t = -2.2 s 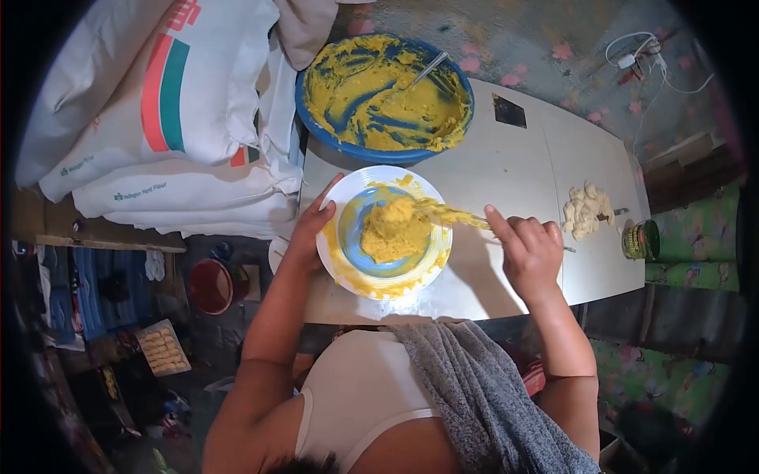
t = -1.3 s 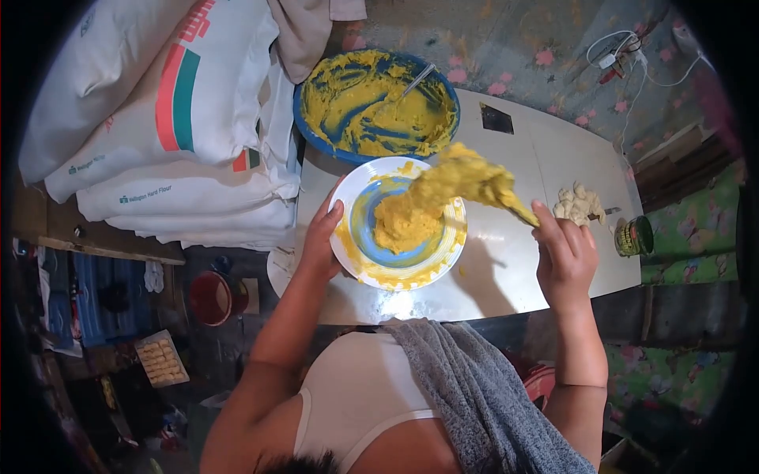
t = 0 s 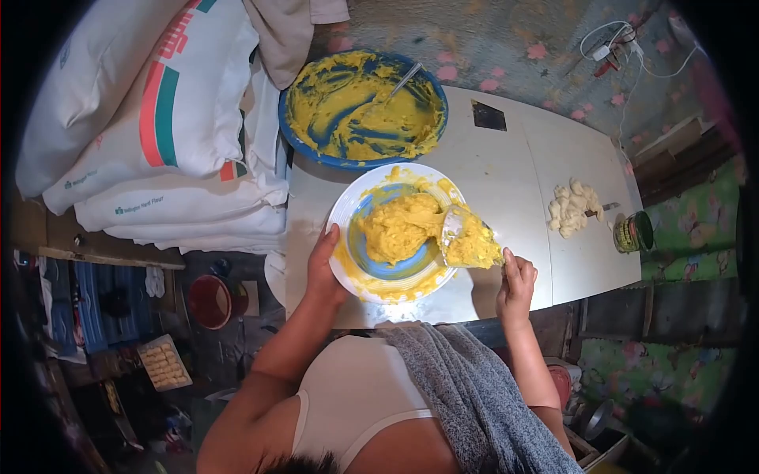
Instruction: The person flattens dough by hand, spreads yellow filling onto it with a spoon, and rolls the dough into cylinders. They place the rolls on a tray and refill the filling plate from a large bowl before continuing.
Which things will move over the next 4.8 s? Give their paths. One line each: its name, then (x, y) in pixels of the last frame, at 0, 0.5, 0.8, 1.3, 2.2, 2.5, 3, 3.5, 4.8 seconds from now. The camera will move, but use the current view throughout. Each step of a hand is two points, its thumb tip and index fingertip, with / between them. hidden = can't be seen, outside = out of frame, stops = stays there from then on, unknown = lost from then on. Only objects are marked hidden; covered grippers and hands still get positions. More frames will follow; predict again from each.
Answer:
white and blue plate of yellow filling: (397, 232) (344, 215) (341, 243) (523, 377) outside stops
large serving spoon coated in filling: (477, 243) (498, 150) hidden hidden hidden hidden hidden hidden hidden
left hand: (334, 227)/(351, 215) (281, 225)/(297, 208) (284, 247)/(302, 225) (525, 358)/(528, 341) outside/(573, 472) outside outside/(575, 468) outside outside
right hand: (507, 275)/(503, 249) (522, 204)/(521, 175) (458, 125)/(455, 95) (529, 443)/(537, 433) outside outside outside outside outside

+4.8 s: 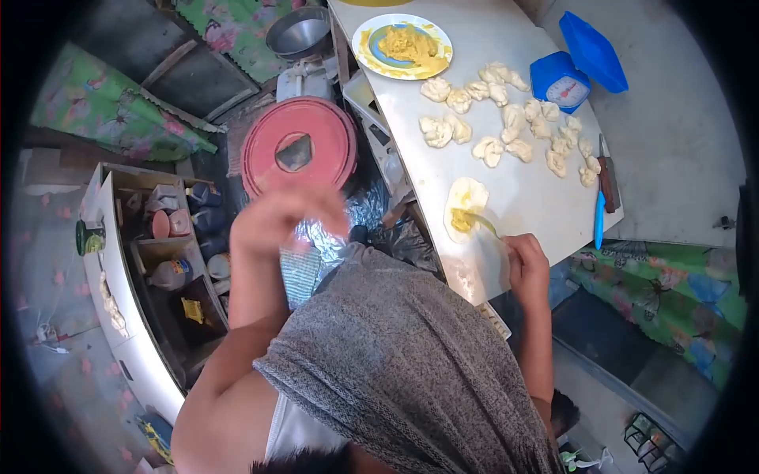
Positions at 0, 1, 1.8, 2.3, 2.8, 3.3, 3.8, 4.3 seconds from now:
small metal spoon: (486, 226) (433, 48) stops
left hand: (293, 253)/(325, 230) (340, 157)/(351, 152) (443, 242)/(443, 238) (454, 226)/(449, 221) (462, 234)/(464, 224) (457, 238)/(460, 231) (447, 243)/(451, 233) (450, 196)/(450, 193)
right hand: (513, 250)/(508, 240) (498, 141)/(502, 122) (464, 252)/(474, 221) (474, 237)/(476, 233) (483, 230)/(483, 227) (472, 239)/(477, 232) (477, 242)/(480, 237) (489, 208)/(491, 208)

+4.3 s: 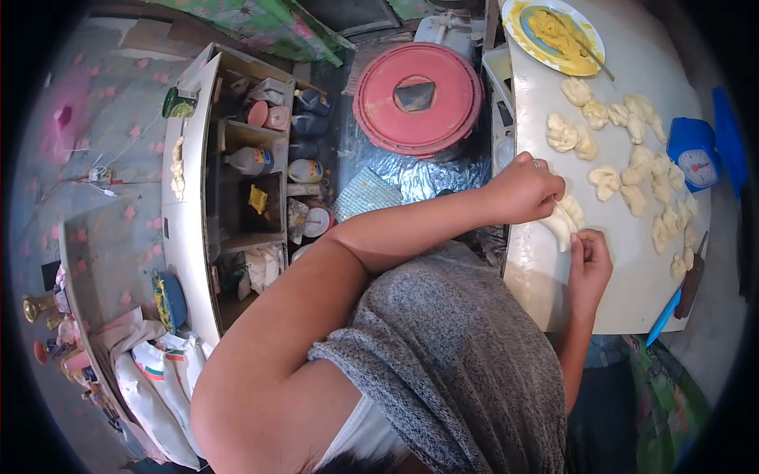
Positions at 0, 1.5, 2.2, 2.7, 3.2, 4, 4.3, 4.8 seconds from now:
dough piece with yellow filling: (563, 222) (570, 213) (567, 214) (568, 213) (575, 209) (578, 210) (585, 208) (640, 264)
left hand: (548, 207)/(549, 203) (548, 189)/(549, 184) (546, 200)/(568, 192) (549, 210)/(559, 196) (557, 189)/(560, 182) (559, 198)/(570, 189) (563, 201)/(576, 187) (571, 237)/(588, 219)
right hand: (579, 241)/(580, 241) (583, 238)/(585, 237) (565, 238)/(577, 205) (574, 216)/(597, 181) (588, 227)/(593, 213) (588, 223)/(592, 204) (582, 216)/(598, 197) (656, 266)/(661, 256)

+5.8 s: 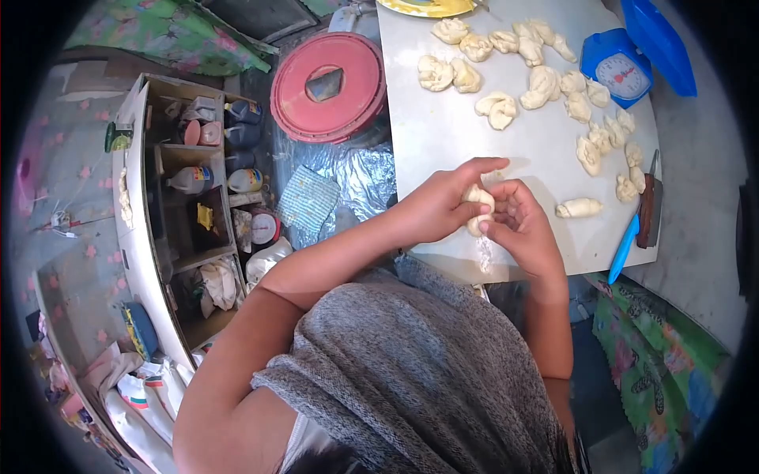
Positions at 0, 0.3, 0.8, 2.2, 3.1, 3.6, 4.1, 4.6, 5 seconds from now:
pale dough piece: (479, 210) (470, 178) (465, 168) (449, 191) (459, 185) (462, 194) (470, 222) (460, 197) (455, 184)
left hand: (486, 209)/(500, 153) (466, 177)/(467, 119) (461, 208)/(468, 173) (446, 215)/(443, 180) (458, 232)/(451, 167) (447, 260)/(454, 191) (439, 267)/(454, 216) (445, 234)/(445, 175) (457, 203)/(458, 146)
right hand: (478, 223)/(483, 182) (487, 202)/(491, 178) (449, 255)/(456, 207) (445, 174)/(447, 142) (460, 182)/(471, 138) (442, 260)/(450, 210) (457, 252)/(469, 206) (467, 209)/(492, 168) (460, 175)/(479, 135)

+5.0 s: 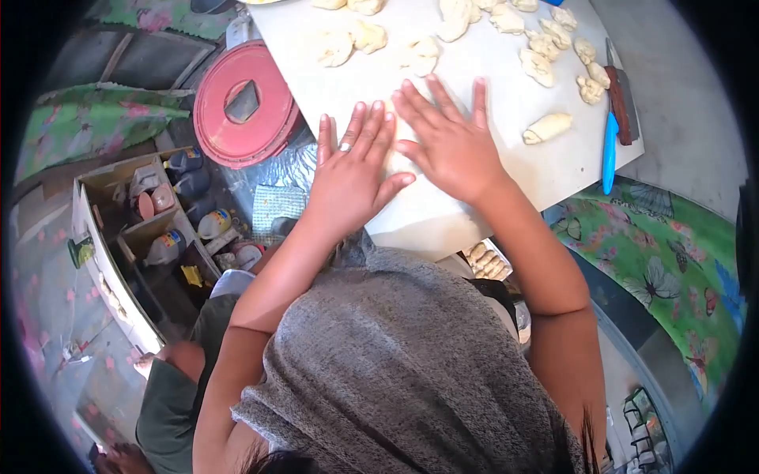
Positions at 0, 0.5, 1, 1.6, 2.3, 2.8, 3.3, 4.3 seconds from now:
small metal spoon: hidden hidden hidden hidden outside outside outside (468, 170)
pale dough piece: (401, 154) (407, 164) (401, 169) (420, 158) (412, 150) stops
left hand: (410, 174)/(386, 113) (400, 207)/(389, 141) (394, 236)/(384, 177) (415, 241)/(410, 182) (411, 248)/(419, 199) (410, 244)/(417, 193) unknown
right hand: (401, 143)/(405, 92) (410, 155)/(413, 102) (411, 238)/(408, 181) (442, 184)/(451, 127) outside outside outside (516, 179)/(524, 175)

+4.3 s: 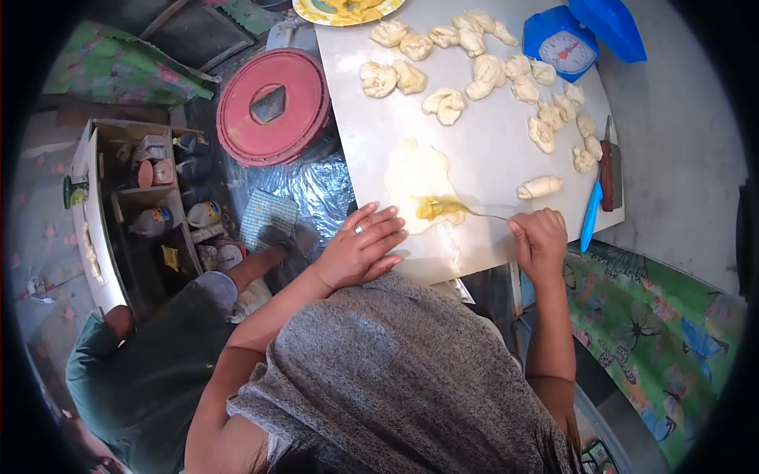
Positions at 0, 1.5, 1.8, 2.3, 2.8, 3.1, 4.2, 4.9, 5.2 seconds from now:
small metal spoon: (467, 211) (466, 187) (446, 204) (419, 9) outside (379, 1) (435, 198) (485, 139) (414, 1)
right hand: (506, 225)/(514, 223) (505, 197)/(510, 201) (488, 207)/(498, 206) (464, 18)/(471, 25) outside outside (480, 207)/(493, 206) (519, 149)/(528, 167) (443, 9)/(446, 23)

